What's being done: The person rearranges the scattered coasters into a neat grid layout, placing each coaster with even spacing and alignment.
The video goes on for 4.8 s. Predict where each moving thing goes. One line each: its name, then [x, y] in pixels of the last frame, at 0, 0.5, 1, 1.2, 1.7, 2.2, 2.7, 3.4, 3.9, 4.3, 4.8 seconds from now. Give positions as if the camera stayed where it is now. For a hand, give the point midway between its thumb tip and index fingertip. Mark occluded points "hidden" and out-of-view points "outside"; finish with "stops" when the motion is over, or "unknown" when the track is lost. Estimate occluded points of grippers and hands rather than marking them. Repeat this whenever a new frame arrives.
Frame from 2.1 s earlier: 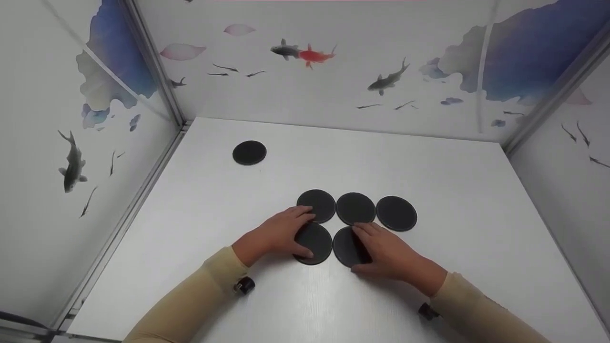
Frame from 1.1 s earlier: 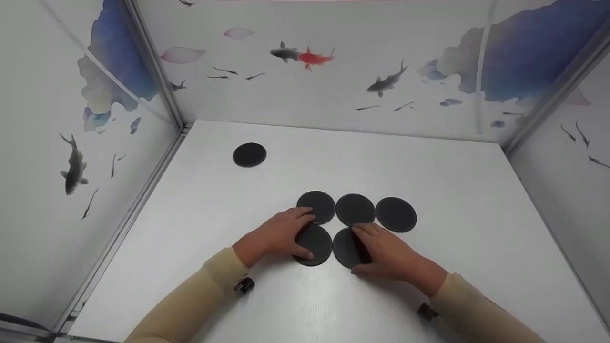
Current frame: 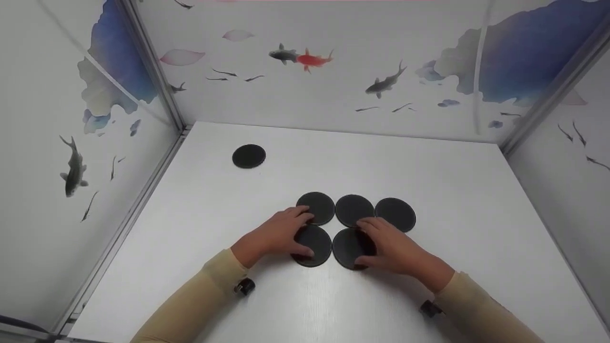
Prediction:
left hand: [318, 234] [310, 226] [302, 221] [299, 218] [289, 208] [272, 176] [261, 154] [255, 155] [257, 156] stops
right hand: [360, 242] [370, 237] [399, 239] [403, 245] stops

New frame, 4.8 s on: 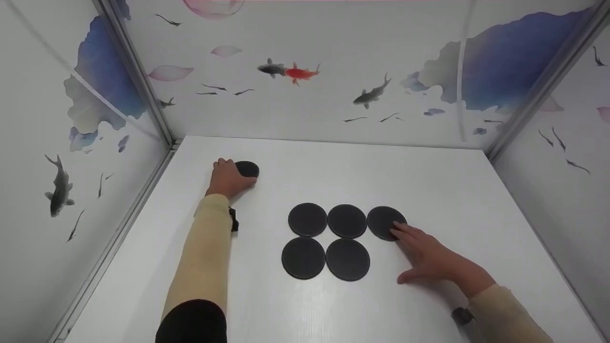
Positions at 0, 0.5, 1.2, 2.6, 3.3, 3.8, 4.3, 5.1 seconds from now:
round black coaster: [243, 171] [249, 170] [252, 168] [277, 177] [298, 188] [312, 195] [326, 204] [341, 218]
left hand: [247, 173] [254, 170] [257, 170] [282, 179] [303, 188] [317, 196] [331, 205] [346, 218]

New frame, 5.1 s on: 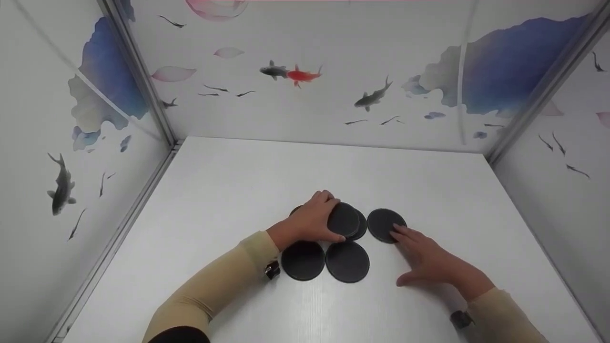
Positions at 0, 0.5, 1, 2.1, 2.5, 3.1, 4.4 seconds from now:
round black coaster: [341, 220] [348, 225] [359, 233] [388, 257] [394, 266] stops
left hand: [346, 220] [353, 226] [364, 233] [391, 255] [397, 266] [400, 267] [403, 267]

